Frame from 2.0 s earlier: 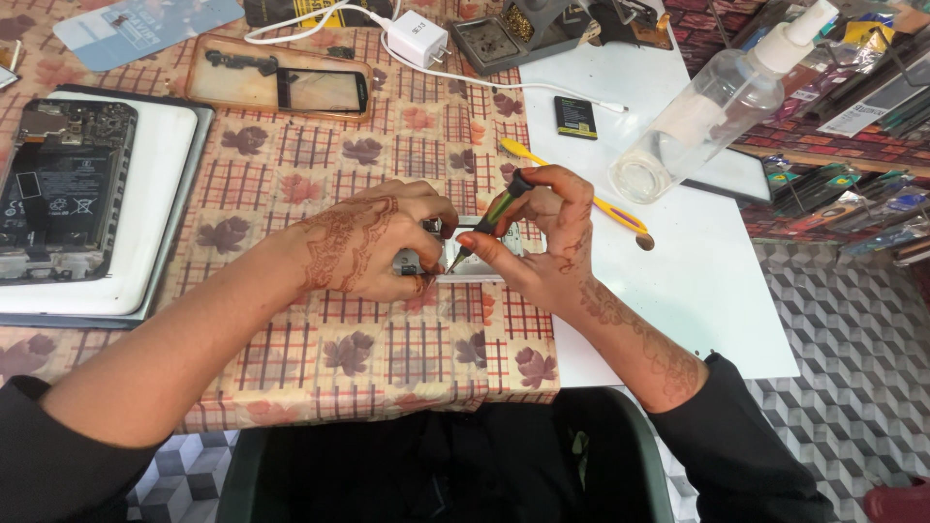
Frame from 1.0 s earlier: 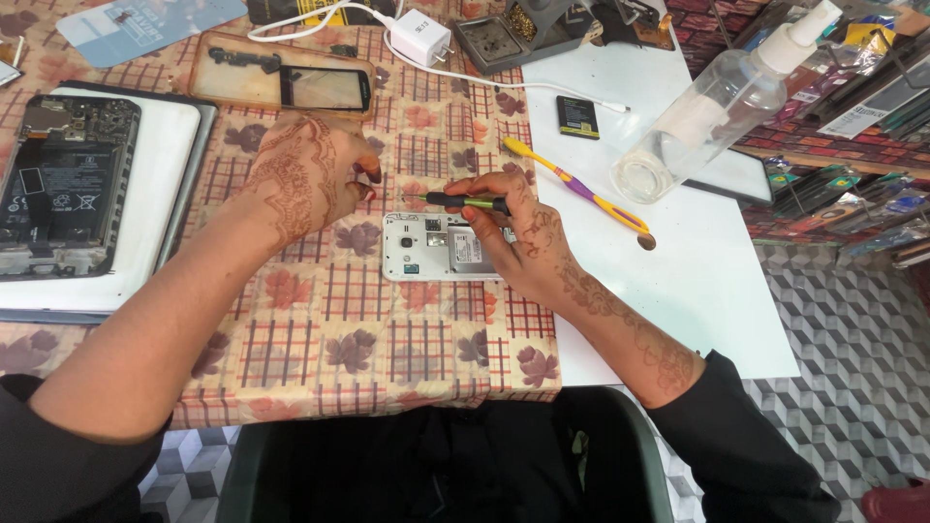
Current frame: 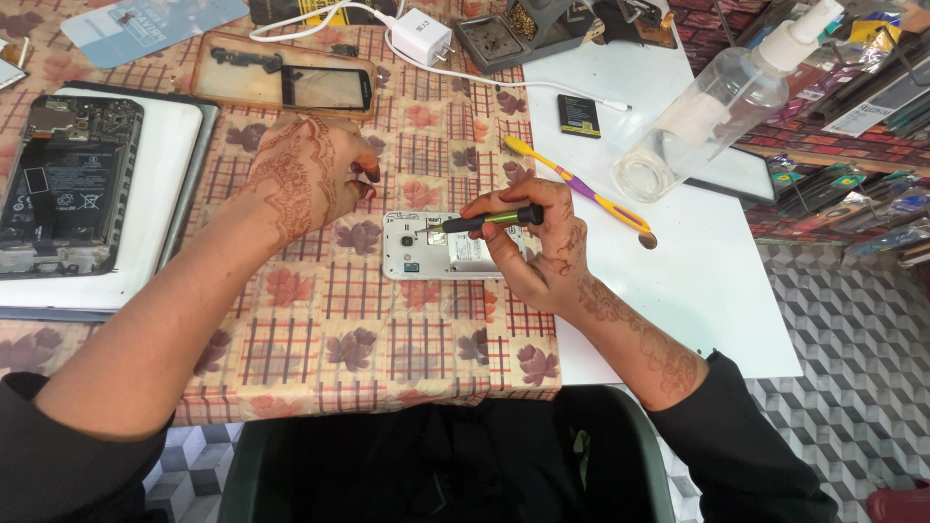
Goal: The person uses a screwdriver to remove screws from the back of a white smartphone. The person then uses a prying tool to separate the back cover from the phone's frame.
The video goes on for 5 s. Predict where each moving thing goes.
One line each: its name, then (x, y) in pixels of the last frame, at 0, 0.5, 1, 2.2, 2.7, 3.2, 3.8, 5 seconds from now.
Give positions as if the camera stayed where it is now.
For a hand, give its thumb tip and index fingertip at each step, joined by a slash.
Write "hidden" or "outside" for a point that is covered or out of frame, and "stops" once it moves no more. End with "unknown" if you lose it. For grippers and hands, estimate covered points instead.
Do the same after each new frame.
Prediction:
black and green screwdriver: (481, 222) (479, 226) (479, 226) (481, 200) (482, 200) (482, 200) (472, 213) (469, 217)
left hand: (352, 192)/(366, 172) (356, 196)/(364, 178) (356, 196)/(366, 181) (384, 219)/(389, 200) (400, 229)/(395, 207) (404, 233)/(398, 209) stops
right hand: (490, 222)/(511, 200) (492, 225)/(508, 204) (492, 226)/(509, 207) (498, 187)/(516, 161) (498, 187)/(514, 162) (499, 187)/(515, 163) (480, 215)/(494, 164) (475, 226)/(506, 186)

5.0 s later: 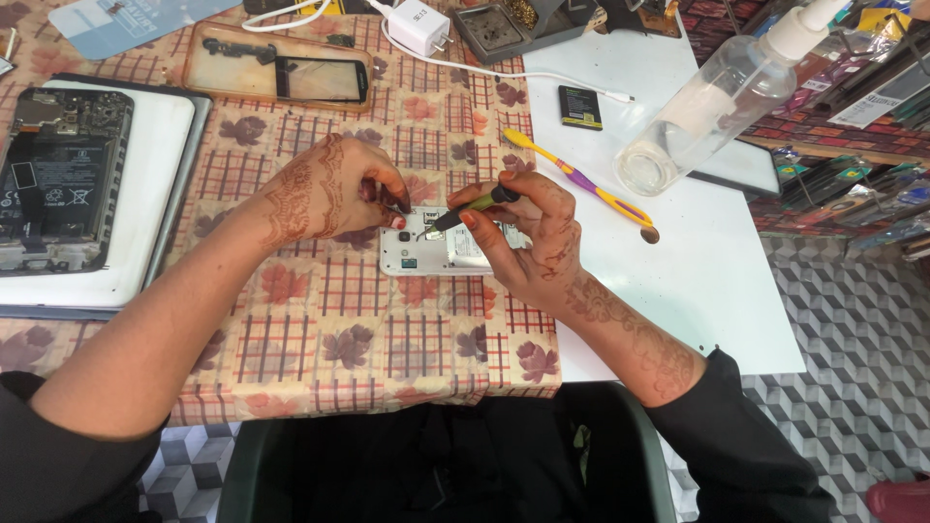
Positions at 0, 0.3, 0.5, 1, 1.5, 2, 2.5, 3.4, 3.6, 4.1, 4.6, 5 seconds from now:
black and green screwdriver: (468, 211) (468, 210) (466, 210) (465, 212) (464, 213) (464, 213) (464, 212) (453, 212) (447, 206) (434, 186) (433, 194) (443, 195)
right hand: (473, 220)/(505, 179) (474, 219)/(505, 180) (472, 221)/(503, 181) (470, 221)/(503, 184) (470, 222)/(504, 184) (467, 224)/(501, 185) (470, 220)/(503, 183) (456, 227)/(483, 183) (450, 226)/(476, 172) (438, 205)/(453, 152) (434, 208)/(460, 154) (444, 208)/(475, 159)

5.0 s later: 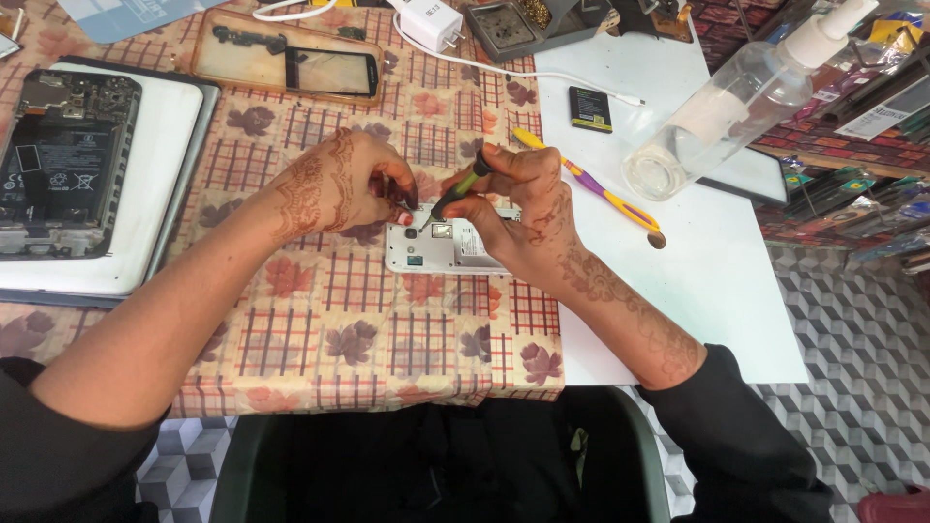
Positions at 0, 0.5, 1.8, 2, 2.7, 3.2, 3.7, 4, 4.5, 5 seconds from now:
black and green screwdriver: (455, 192) (451, 191) (422, 208) (434, 197) (486, 147) (471, 159) (511, 134) (546, 133) (568, 152) (574, 169)
left hand: (402, 223)/(405, 201) (404, 224)/(407, 196) (398, 220)/(410, 201) (403, 224)/(412, 200) (363, 180)/(376, 165) (370, 182)/(380, 174) (420, 248)/(420, 202) (429, 290)/(453, 216) (398, 287)/(450, 215) (447, 312)/(488, 238)
right hand: (456, 205)/(490, 157) (445, 216)/(478, 159) (419, 226)/(440, 189) (423, 227)/(460, 176) (479, 156)/(535, 104) (462, 165)/(503, 137) (501, 132)/(568, 84) (538, 126)/(597, 72) (566, 155)/(619, 97) (573, 165)/(633, 120)

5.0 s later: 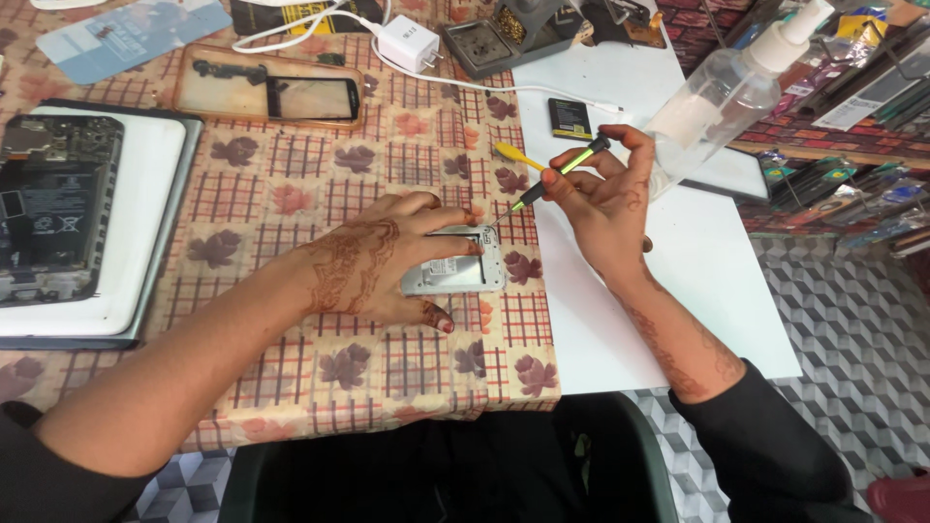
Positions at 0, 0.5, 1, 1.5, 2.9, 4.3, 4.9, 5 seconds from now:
black and green screwdriver: (549, 180) (545, 181) (544, 181) (524, 196) stops
left hand: (433, 330)/(469, 254) (425, 326)/(463, 257) (450, 324)/(483, 244) (437, 310)/(464, 254) (342, 198)/(367, 187) (331, 196)/(339, 185) (354, 160)/(368, 154) (335, 164)/(345, 156)
right hand: (549, 176)/(603, 129) (546, 176)/(598, 130) (539, 179)/(595, 131) (519, 211)/(562, 156) (510, 220)/(560, 175) (497, 232)/(557, 156) (494, 230)/(549, 168) (506, 221)/(547, 161)

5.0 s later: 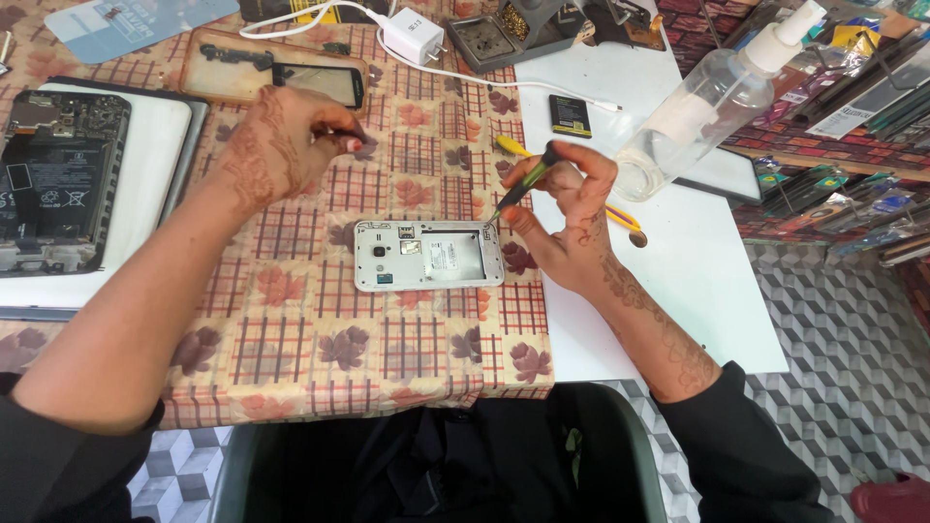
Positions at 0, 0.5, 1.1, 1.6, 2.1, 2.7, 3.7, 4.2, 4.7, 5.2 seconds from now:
black and green screwdriver: (525, 183) (527, 176) (521, 183) (548, 167) (464, 201) (481, 188) (539, 209) stops
left hand: (341, 150)/(351, 143) (329, 166)/(335, 152) (374, 231)/(347, 208) (373, 238)/(347, 208) (378, 235)/(363, 185) (382, 245)/(372, 183) (420, 301)/(479, 252) (427, 297)/(480, 253) (429, 296)/(481, 251) (422, 301)/(477, 252)
right hand: (510, 211)/(553, 152) (519, 199)/(561, 140) (519, 198)/(556, 151) (553, 164)/(609, 122) (484, 218)/(492, 209) (505, 199)/(509, 181) (568, 182)/(567, 148) stops

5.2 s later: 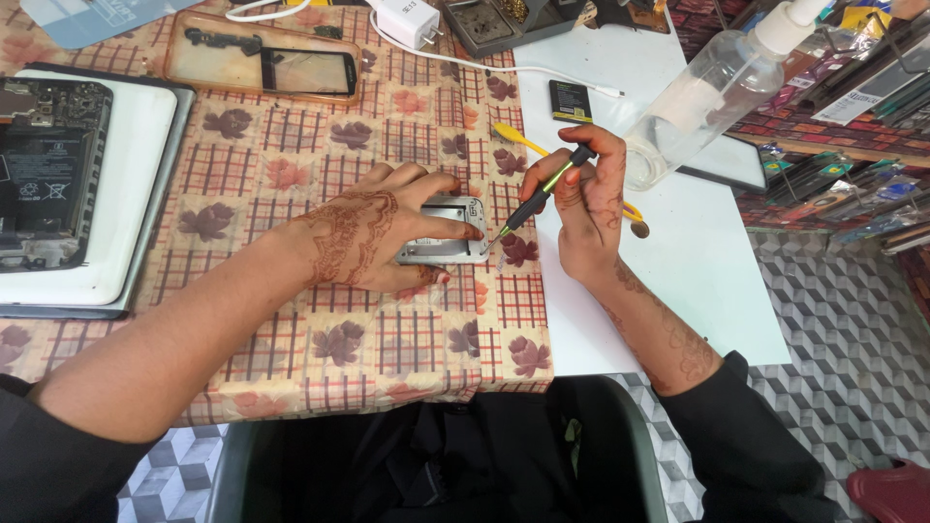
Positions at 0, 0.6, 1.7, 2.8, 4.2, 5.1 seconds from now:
black and green screwdriver: (539, 196) (534, 200) (535, 202) (508, 222) (509, 213) (519, 227)
left hand: (418, 291)/(475, 240) (434, 299)/(481, 258) (425, 285)/(465, 250) (403, 260)/(431, 228) (416, 264)/(433, 231) (417, 271)/(445, 220)
right hand: (568, 171)/(565, 137) (564, 171)/(562, 139) (560, 185)/(559, 152) (502, 236)/(529, 186) (513, 236)/(545, 189) (491, 249)/(551, 202)

